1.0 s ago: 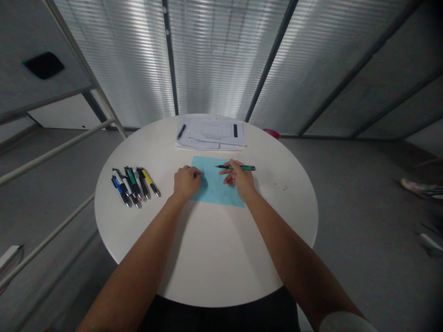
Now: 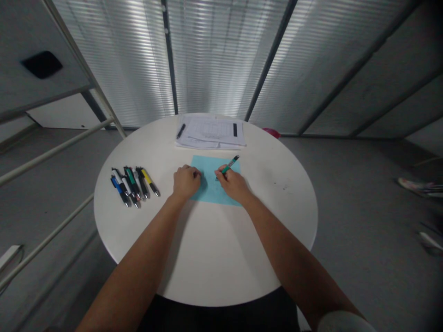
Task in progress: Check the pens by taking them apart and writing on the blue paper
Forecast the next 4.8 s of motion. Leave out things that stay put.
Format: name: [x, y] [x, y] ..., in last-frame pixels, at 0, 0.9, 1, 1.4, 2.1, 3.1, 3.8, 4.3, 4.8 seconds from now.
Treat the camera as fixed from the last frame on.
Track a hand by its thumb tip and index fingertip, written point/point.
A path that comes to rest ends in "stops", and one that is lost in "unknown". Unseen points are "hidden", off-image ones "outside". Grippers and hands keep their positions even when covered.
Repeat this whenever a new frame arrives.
green pen: [228, 168] [229, 169] [229, 169] [234, 165] [236, 167] [236, 171] [248, 165] [250, 169] [253, 173]
right hand: [217, 172]/[218, 175] [218, 174]/[217, 179] [218, 174]/[216, 179] [224, 169]/[223, 176] [232, 168]/[226, 171] [233, 170]/[236, 152] [246, 170]/[249, 155] [251, 172]/[247, 168] [229, 172]/[223, 171]

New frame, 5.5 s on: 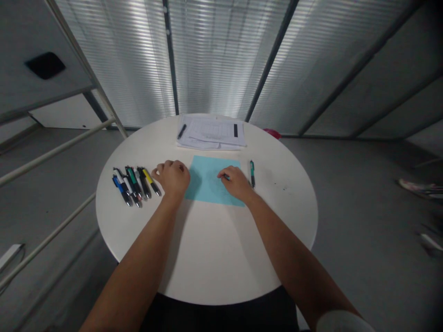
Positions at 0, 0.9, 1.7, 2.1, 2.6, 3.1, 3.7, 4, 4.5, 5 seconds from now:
yellow pen with black grip: [151, 181] hidden hidden [158, 187] [182, 164] [206, 173] [212, 168] [215, 164] stops
left hand: [182, 167]/[183, 167] [171, 167]/[171, 166] [173, 167]/[174, 167] [176, 171]/[177, 165] [184, 164]/[188, 158] [208, 173]/[215, 172] [203, 169]/[204, 166] [197, 163]/[199, 166] stops
right hand: [224, 177]/[218, 178] [224, 177]/[219, 179] [224, 177]/[219, 179] [224, 177]/[219, 179] [224, 177]/[219, 179] [224, 174]/[219, 170] [227, 164]/[225, 167] [234, 159]/[231, 163] stops

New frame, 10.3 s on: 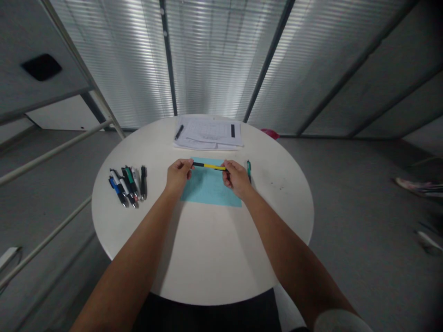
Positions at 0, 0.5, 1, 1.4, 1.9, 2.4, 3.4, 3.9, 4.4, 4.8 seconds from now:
yellow pen with black grip: [210, 167] [210, 167] [210, 167] [210, 166] [210, 167] [209, 167] [215, 162] stops
left hand: [193, 159]/[191, 167] [193, 160]/[191, 165] [193, 161]/[192, 164] [193, 161]/[192, 165] [193, 162]/[192, 164] [192, 162]/[191, 164] [186, 160]/[184, 161] [186, 163]/[187, 163] [188, 175]/[191, 171] [191, 174]/[192, 171]
right hand: [225, 161]/[224, 166] [225, 161]/[223, 165] [224, 161]/[222, 166] [225, 161]/[223, 166] [225, 161]/[222, 165] [223, 163]/[221, 166] [227, 163]/[227, 161] stops

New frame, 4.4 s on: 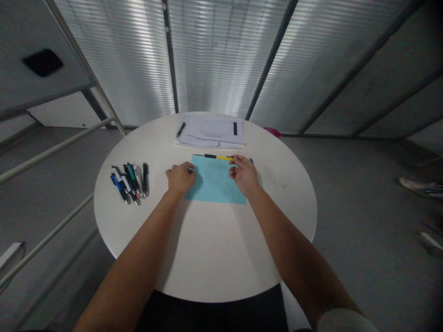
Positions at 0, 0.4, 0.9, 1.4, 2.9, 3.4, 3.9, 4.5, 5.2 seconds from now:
yellow pen with black grip: [221, 158] [221, 158] [221, 159] [221, 160] hidden [225, 164] [231, 161] [222, 168] [223, 168]
thin pen ink refill: [199, 155] [198, 156] [198, 158] [197, 160] [198, 157] [198, 158] [197, 158] [201, 160] [207, 165]
left hand: [191, 172]/[194, 168] [194, 172]/[195, 169] [194, 171]/[195, 169] [194, 166]/[195, 158] [189, 158]/[190, 158] [191, 160]/[191, 160] [190, 160]/[190, 159] [195, 160]/[196, 161] [202, 164]/[203, 165]

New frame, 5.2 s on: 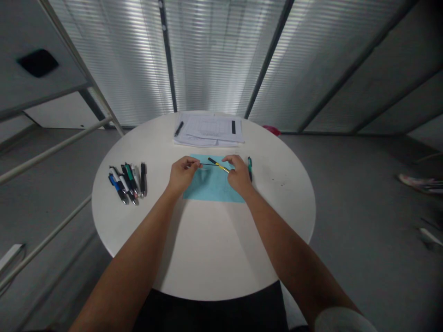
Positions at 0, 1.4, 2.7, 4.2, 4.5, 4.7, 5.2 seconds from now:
left hand: [199, 163]/[200, 164] [204, 177]/[208, 176] [170, 159]/[175, 159] [166, 157]/[175, 154] stops
right hand: [232, 171]/[223, 161] [218, 170]/[217, 171] [235, 167]/[226, 158] [234, 164]/[231, 148] unknown

